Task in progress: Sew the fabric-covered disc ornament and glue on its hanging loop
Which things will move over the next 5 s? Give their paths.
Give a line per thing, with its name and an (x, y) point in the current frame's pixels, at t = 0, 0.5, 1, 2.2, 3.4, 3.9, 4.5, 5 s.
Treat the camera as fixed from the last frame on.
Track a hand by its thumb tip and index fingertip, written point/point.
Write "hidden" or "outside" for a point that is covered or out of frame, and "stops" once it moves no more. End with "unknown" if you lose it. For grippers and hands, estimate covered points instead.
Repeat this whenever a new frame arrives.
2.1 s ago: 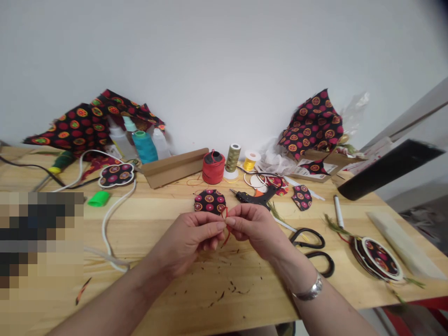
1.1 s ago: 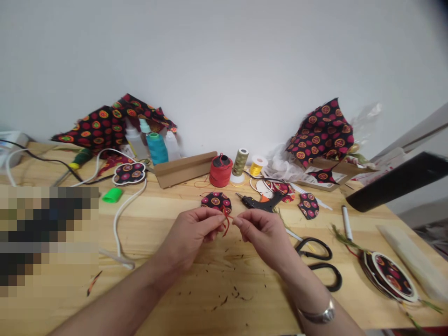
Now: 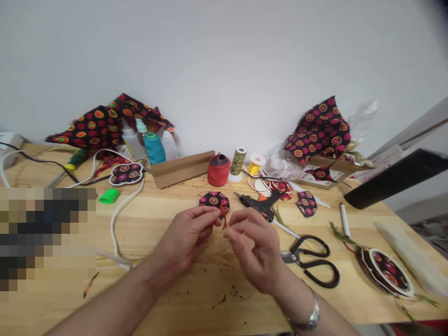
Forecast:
short red cord: (224, 217) (228, 216) (230, 215) (231, 215) (233, 215) (230, 217) (235, 213) (235, 213)
left hand: (222, 212)/(222, 216) (227, 219)/(229, 223) (227, 220)/(228, 227) (227, 219)/(227, 228) (229, 222)/(229, 226) (228, 221)/(230, 225) (227, 220)/(228, 225) (223, 217)/(226, 220)
right hand: (229, 233)/(226, 239) (230, 215)/(224, 216) (226, 222)/(224, 219) (229, 221)/(227, 224) (235, 216)/(233, 225) (233, 213)/(231, 226) (235, 215)/(235, 220) (236, 217)/(233, 221)

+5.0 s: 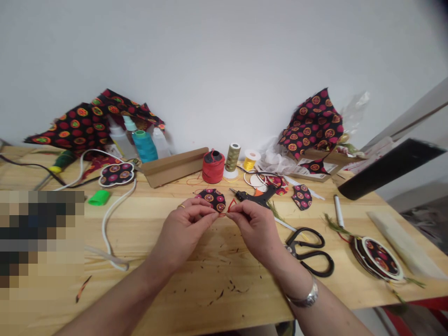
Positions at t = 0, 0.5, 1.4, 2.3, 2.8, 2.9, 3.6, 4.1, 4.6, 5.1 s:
short red cord: (230, 209) (229, 209) (229, 211) (229, 211) (226, 214) (226, 214) (227, 214) (227, 220) (226, 220) (225, 218)
left hand: (217, 214)/(220, 217) (218, 213)/(221, 215) (224, 225)/(228, 228) (213, 215)/(216, 217) (224, 221)/(230, 215) (224, 221)/(230, 218) (223, 220)/(227, 223) (227, 223)/(229, 224) (226, 222)/(228, 225) (223, 217)/(223, 223)
right hand: (231, 213)/(227, 217) (231, 213)/(228, 217) (228, 214)/(228, 218) (227, 211)/(230, 216) (222, 216)/(225, 221) (222, 216)/(225, 222) (223, 215)/(227, 217) (226, 218)/(229, 218) (225, 219)/(229, 220) (230, 207)/(224, 215)

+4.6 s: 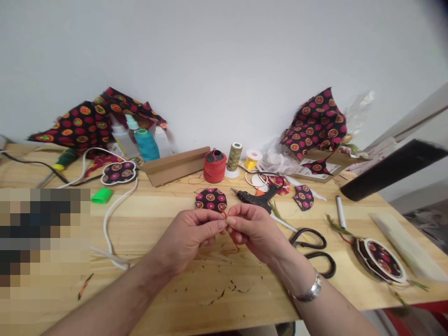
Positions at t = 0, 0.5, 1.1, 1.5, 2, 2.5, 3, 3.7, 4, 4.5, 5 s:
short red cord: (227, 220) (226, 217) (221, 213) (220, 215) (222, 213) (224, 213) (224, 212) (228, 211) (227, 212) (227, 213) (233, 209)
left hand: (228, 222)/(230, 225) (224, 217)/(225, 223) (217, 209)/(219, 212) (219, 211)/(219, 215) (220, 208)/(220, 217) (223, 217)/(224, 227) (224, 218)/(224, 229) (224, 216)/(223, 228) (224, 214)/(222, 229) (225, 214)/(225, 225) (227, 221)/(226, 226)
right hand: (227, 219)/(231, 220) (232, 207)/(226, 215) (229, 217)/(227, 224) (220, 232)/(217, 237) (235, 208)/(229, 218) (223, 218)/(221, 214) (223, 218)/(220, 214) (224, 217)/(227, 219) (226, 215)/(228, 221) (229, 214)/(230, 220) (231, 213)/(231, 218)

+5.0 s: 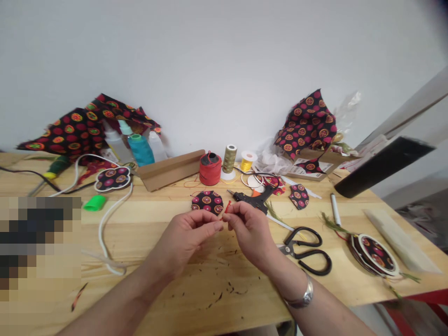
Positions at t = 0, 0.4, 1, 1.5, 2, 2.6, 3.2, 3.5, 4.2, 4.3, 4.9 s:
short red cord: (228, 211) (228, 212) (227, 210) (228, 210) (224, 213) (224, 214) (222, 217) (220, 217) stops
left hand: (223, 223)/(221, 228) (220, 231)/(226, 228) (217, 236)/(228, 223) (210, 218)/(218, 209) (220, 224)/(226, 213) (219, 223)/(224, 223) (219, 222)/(220, 227) (219, 219)/(218, 228) (216, 215)/(217, 217) stops
right hand: (226, 215)/(227, 220) (224, 213)/(227, 219) (222, 212)/(227, 218) (225, 212)/(229, 218) (223, 217)/(221, 223) (222, 217)/(224, 221) (221, 215)/(222, 220) (223, 215)/(219, 221) (219, 225)/(216, 228) (214, 234)/(212, 236) (212, 246)/(211, 250)

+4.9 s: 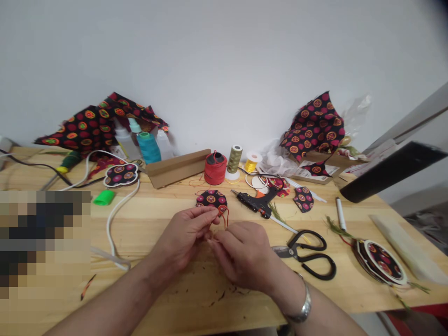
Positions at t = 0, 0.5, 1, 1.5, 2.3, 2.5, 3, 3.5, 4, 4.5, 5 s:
left hand: (222, 212)/(221, 217) (225, 216)/(228, 221) (225, 219)/(227, 223) (225, 217)/(227, 220) (226, 218)/(226, 223) (227, 221)/(227, 225) (224, 229)/(230, 224) (223, 232)/(231, 225) (223, 231)/(231, 224) (219, 222)/(221, 222) (227, 223)/(232, 218)
right hand: (218, 244)/(216, 248) (227, 210)/(219, 215) (223, 220)/(221, 215) (232, 216)/(226, 219) (233, 215)/(228, 220) (232, 214)/(229, 218) (228, 212)/(229, 217) (229, 210)/(230, 217) (228, 211)/(230, 217) (231, 209)/(234, 214) (226, 216)/(227, 220)

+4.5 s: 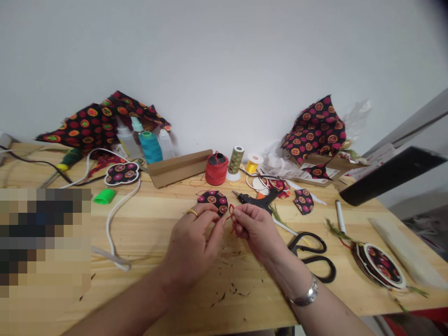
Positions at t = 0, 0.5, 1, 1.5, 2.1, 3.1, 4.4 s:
short red cord: (231, 213) (227, 215) (227, 220) (229, 223) (226, 222) (223, 217) (223, 213)
left hand: (220, 222)/(223, 222) (229, 223)/(234, 219) (227, 222)/(231, 225) (228, 223)/(230, 225) (225, 219)/(225, 223) (221, 215)/(224, 215) (226, 216)/(223, 219)
right hand: (233, 210)/(235, 215) (227, 217)/(228, 221) (225, 216)/(229, 220) (228, 216)/(230, 220) (228, 218)/(225, 219) (225, 222)/(227, 227) (226, 231)/(221, 232)

